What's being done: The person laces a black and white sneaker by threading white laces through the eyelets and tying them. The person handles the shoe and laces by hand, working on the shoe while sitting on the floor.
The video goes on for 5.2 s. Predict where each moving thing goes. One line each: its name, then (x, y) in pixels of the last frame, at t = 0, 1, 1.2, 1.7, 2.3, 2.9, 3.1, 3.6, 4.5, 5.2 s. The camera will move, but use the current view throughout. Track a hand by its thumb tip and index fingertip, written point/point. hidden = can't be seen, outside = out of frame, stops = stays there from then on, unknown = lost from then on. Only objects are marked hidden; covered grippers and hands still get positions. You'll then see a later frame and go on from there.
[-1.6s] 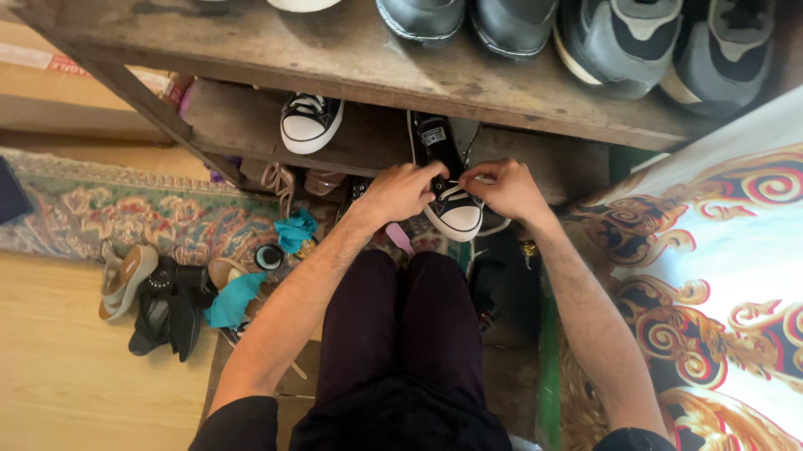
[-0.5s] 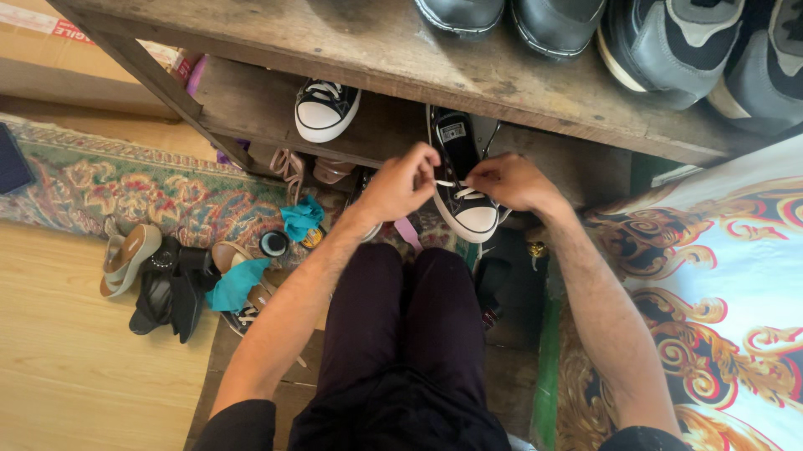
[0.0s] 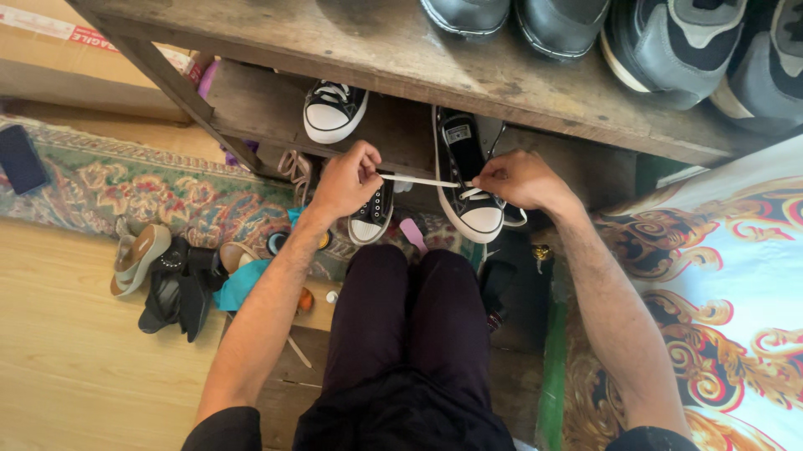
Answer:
white shoelace: (445, 184) (454, 183) (441, 178) (445, 187) (463, 189) (454, 181) (448, 176) (434, 173) (447, 184) (472, 186)
left hand: (379, 177)/(376, 161) (430, 181)/(425, 178) (388, 162)/(391, 164) (395, 154)/(393, 153) (452, 190)/(443, 185) (419, 175)/(416, 171) (400, 161)/(401, 164) (340, 123)/(340, 137) (414, 169)/(392, 153) (456, 191)/(443, 186)
right hand: (477, 183)/(486, 180) (477, 184)/(491, 186) (480, 181)/(491, 182) (474, 181)/(484, 180) (476, 183)/(485, 180) (487, 182)/(497, 184) (486, 180)/(497, 179) (485, 174)/(484, 169) (496, 183)/(504, 183) (489, 203)/(505, 184)

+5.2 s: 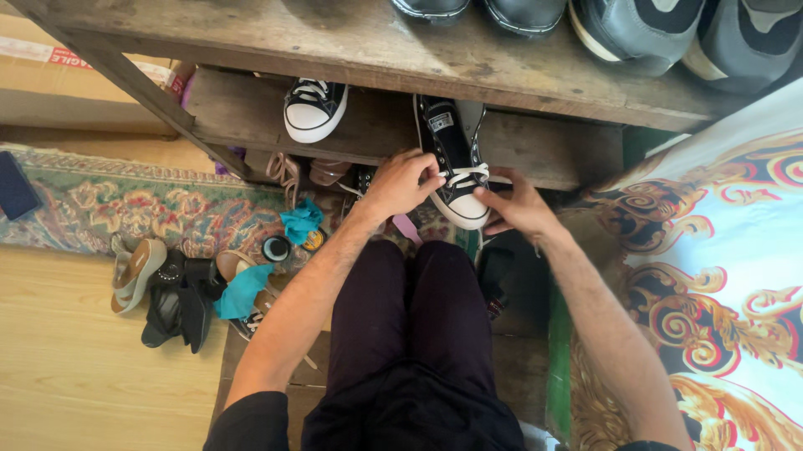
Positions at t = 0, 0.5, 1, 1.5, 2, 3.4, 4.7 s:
black and white high-top sneaker: (453, 163) (455, 156) (423, 149) (406, 181) (362, 225) (361, 328) (335, 440)
white shoelace: (459, 175) (457, 173) (437, 181) (408, 232) (395, 225) (392, 312) (340, 396)
left hand: (444, 181)/(430, 178) (427, 176)/(420, 175) (400, 198)/(393, 193) (369, 252)/(358, 242) (319, 223)/(296, 219) (325, 305)/(371, 297) (334, 435)/(347, 409)
right hand: (476, 191)/(493, 172) (480, 189)/(490, 166) (468, 191)/(473, 161) (455, 223)/(455, 194) (421, 228)/(415, 189) (408, 303)/(395, 273) (371, 424)/(388, 399)

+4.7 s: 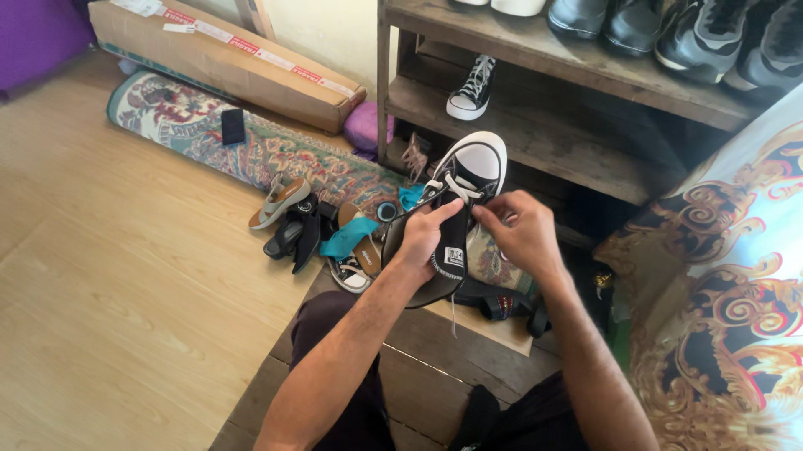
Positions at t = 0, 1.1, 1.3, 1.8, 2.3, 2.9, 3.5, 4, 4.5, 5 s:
black and white high-top sneaker: (452, 215) (430, 243) (428, 247) (433, 253) (430, 258) (429, 261) (398, 227) (391, 226) (385, 219) (384, 212)
white shoelace: (462, 190) (460, 239) (459, 240) (448, 211) (455, 194) (448, 191) (428, 211) (423, 201) (429, 190) (436, 198)
left hand: (457, 201)/(466, 194) (452, 258)/(462, 235) (458, 252)/(464, 245) (451, 229)/(463, 249) (449, 236)/(459, 257) (446, 238)/(456, 258) (418, 190)/(439, 213) (411, 195)/(425, 211) (396, 190)/(405, 207) (395, 183)/(403, 206)
right hand: (476, 214)/(487, 209) (466, 230)/(468, 250) (464, 212)/(457, 226) (459, 179)/(451, 185) (469, 140)/(461, 135) (477, 137)/(478, 129) (435, 197)/(427, 197) (452, 200)/(445, 198) (487, 194)/(473, 190) (490, 206)/(480, 198)

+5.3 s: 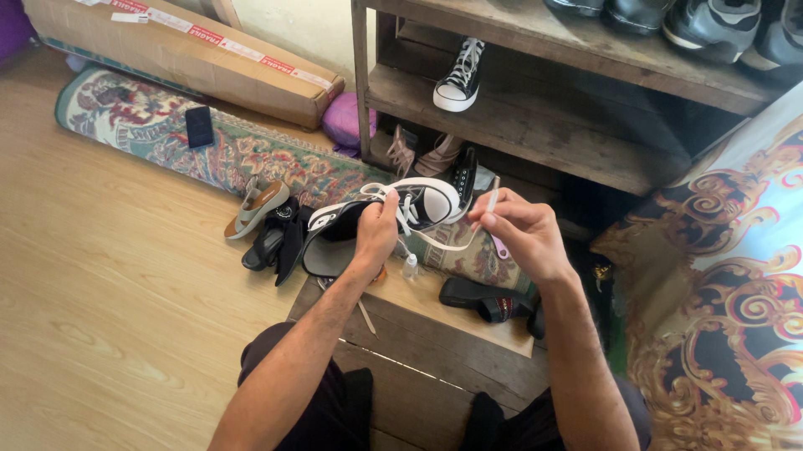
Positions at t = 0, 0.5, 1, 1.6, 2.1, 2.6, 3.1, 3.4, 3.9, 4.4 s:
black and white high-top sneaker: (381, 225) (383, 220) (395, 217) (401, 221) (394, 225) (358, 215) (371, 212) (394, 222) (414, 221) (409, 231)
white shoelace: (433, 238) (422, 235) (418, 210) (416, 216) (414, 218) (393, 204) (406, 237) (415, 215) (423, 204) (427, 211)
left hand: (393, 192)/(395, 224) (399, 190)/(401, 223) (405, 192)/(419, 215) (391, 230)/(380, 196) (374, 207)/(380, 201) (347, 195)/(351, 189) (363, 190)/(364, 184) (380, 201)/(381, 194) (399, 211)/(400, 200) (403, 224)/(407, 210)
right hand: (485, 223)/(474, 222) (465, 206)/(453, 200) (451, 205)/(441, 199) (456, 197)/(447, 191) (454, 197)/(443, 196) (491, 189)/(482, 190) (460, 210)/(453, 212) (426, 220)/(419, 226) (425, 212)/(416, 219) (421, 222)/(432, 226)

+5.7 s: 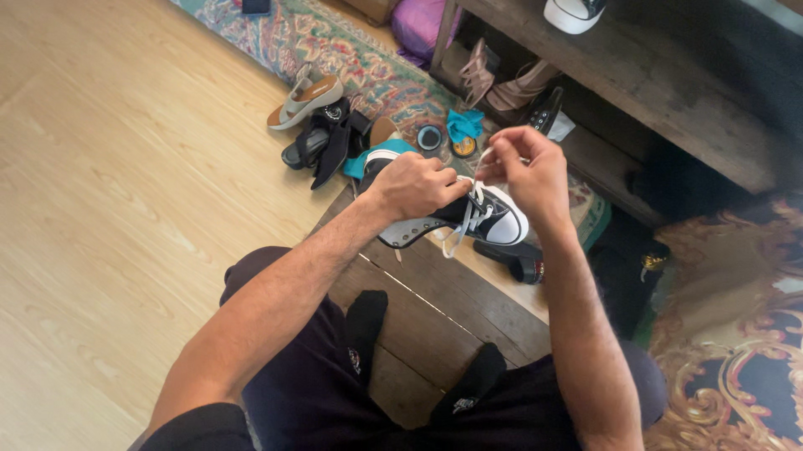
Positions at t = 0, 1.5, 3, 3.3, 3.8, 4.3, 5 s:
black and white high-top sneaker: (445, 207) (418, 186) (417, 185) (420, 194) (417, 190) (419, 186) (424, 191)
white shoelace: (474, 200) (449, 187) (452, 175) (449, 186) (432, 165) (431, 159) (443, 176)
left hand: (452, 189)/(460, 185) (409, 158)/(420, 146) (390, 134)/(393, 122) (418, 176)/(420, 165) (380, 131)/(377, 132) (362, 121)/(357, 117) (421, 176)/(417, 170)
right hand: (500, 141)/(492, 142) (445, 160)/(458, 126) (468, 156)/(476, 142) (462, 163)/(472, 148) stops

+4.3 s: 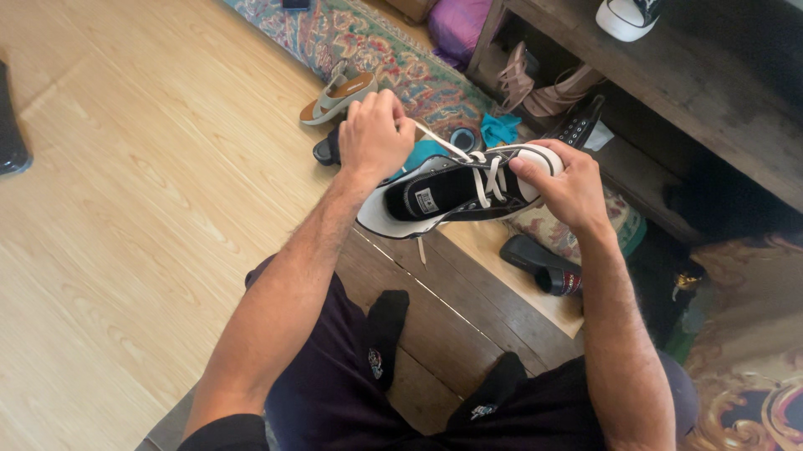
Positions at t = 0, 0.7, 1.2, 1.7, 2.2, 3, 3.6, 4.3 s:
black and white high-top sneaker: (458, 189) (463, 194) (466, 190) (474, 179) (486, 166) (481, 177) (482, 189) (493, 206)
white shoelace: (472, 163) (486, 181) (480, 171) (490, 171) (510, 157) (506, 170) (499, 179) (517, 193)
left hand: (407, 119)/(401, 115) (463, 179)/(460, 172) (450, 148)/(443, 143) (459, 144)/(437, 146) (448, 181)/(425, 173) (449, 158)/(462, 163) (460, 154)/(485, 178) (490, 180)/(509, 190)
right hand: (514, 164)/(521, 150) (510, 169)/(521, 154) (515, 167)/(524, 150) (522, 160)/(532, 148) (539, 149)/(550, 138) (536, 159)/(544, 147) (530, 169)/(537, 151) (524, 161)/(512, 154)

